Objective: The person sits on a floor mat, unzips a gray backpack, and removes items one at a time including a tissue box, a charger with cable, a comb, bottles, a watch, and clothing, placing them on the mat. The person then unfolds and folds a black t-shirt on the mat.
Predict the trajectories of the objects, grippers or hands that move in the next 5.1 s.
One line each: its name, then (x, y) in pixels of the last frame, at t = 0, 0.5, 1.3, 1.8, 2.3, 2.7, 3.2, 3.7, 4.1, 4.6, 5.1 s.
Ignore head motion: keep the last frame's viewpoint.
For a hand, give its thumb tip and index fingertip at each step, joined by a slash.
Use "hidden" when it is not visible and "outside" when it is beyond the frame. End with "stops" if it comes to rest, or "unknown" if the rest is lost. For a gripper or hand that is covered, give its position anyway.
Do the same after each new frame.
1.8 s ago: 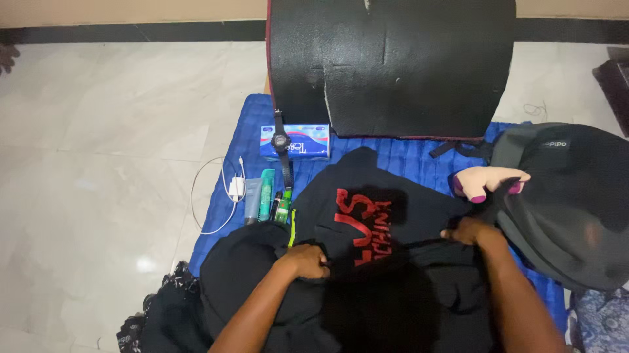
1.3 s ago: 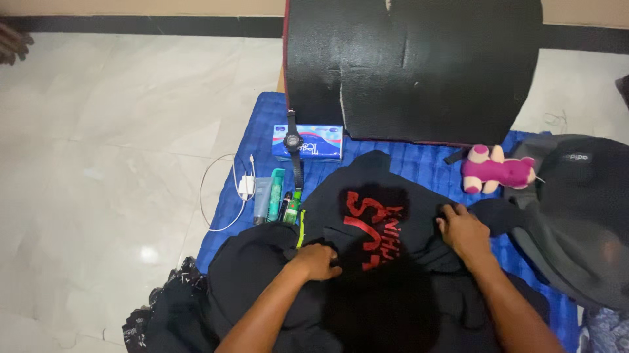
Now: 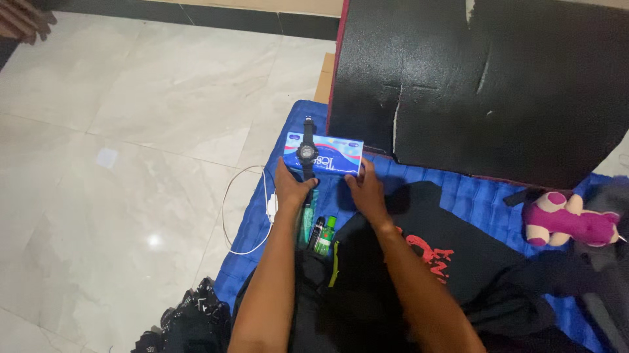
black t-shirt with red print: (428, 260) (426, 261) (427, 251) (425, 242) (429, 234) (437, 238) (429, 235) (420, 262) (429, 313) outside (460, 258)
left hand: (317, 182)/(278, 158) (336, 226)/(337, 208) (360, 229)/(351, 219) (340, 216)/(335, 207) (349, 259)/(350, 247) (351, 242)/(351, 229) (326, 218)/(326, 208) (336, 251)/(349, 235) (327, 320)/(343, 300) outside/(346, 322) (382, 178)/(373, 155)
right hand: (347, 177)/(358, 158) (412, 215)/(426, 189) (484, 238)/(497, 212) (493, 253)/(506, 225) (538, 279)/(537, 260) (535, 277)/(551, 258) (529, 289)/(526, 268) (505, 312)/(495, 291) outside/(604, 317) outside (596, 225)/(606, 210)

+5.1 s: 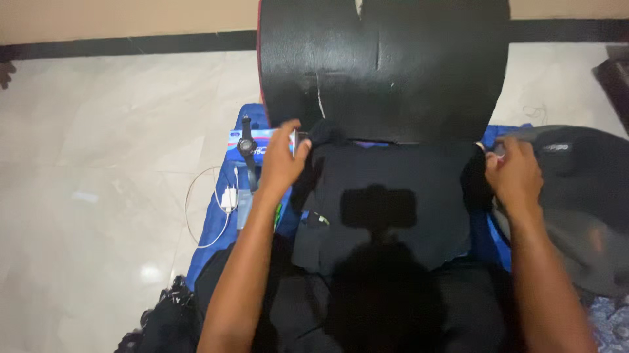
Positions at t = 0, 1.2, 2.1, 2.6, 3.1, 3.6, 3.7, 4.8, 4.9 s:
black t-shirt with red print: (385, 201) (392, 202) (390, 201) (390, 186) (382, 190) (385, 201) (387, 205) (390, 202) (391, 200)
pink and cream plush bear: (490, 167) (490, 167) (490, 167) (490, 167) (490, 167) (490, 167) (490, 167) (595, 157) (595, 166)
left hand: (307, 143)/(296, 125) (293, 200)/(290, 200) (286, 197)/(278, 193) (286, 195)/(282, 194) (277, 198)/(274, 197) (296, 215)/(290, 211) (295, 214)/(287, 209) (296, 212)/(285, 208) (295, 211)/(283, 205)
right hand: (489, 157)/(496, 144) (484, 197)/(495, 196) (488, 193)/(503, 192) (491, 203)/(497, 204) (460, 221)/(465, 213) (468, 204)/(484, 200) (471, 193)/(485, 192) (515, 166)/(540, 153) (489, 173)/(523, 159)

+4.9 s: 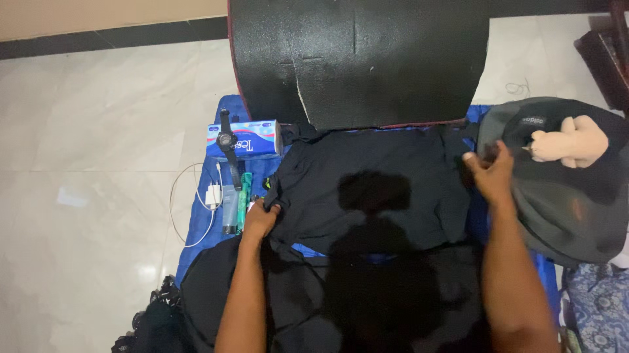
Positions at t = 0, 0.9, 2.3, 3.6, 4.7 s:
left hand: (277, 206)/(265, 201) (272, 202)/(258, 198) (284, 219)/(260, 213) (278, 215)/(262, 208) (276, 210)/(264, 207)
right hand: (468, 156)/(500, 140) (470, 163)/(481, 151) (466, 214)/(487, 215) (482, 203)/(500, 192) (471, 176)/(484, 170)

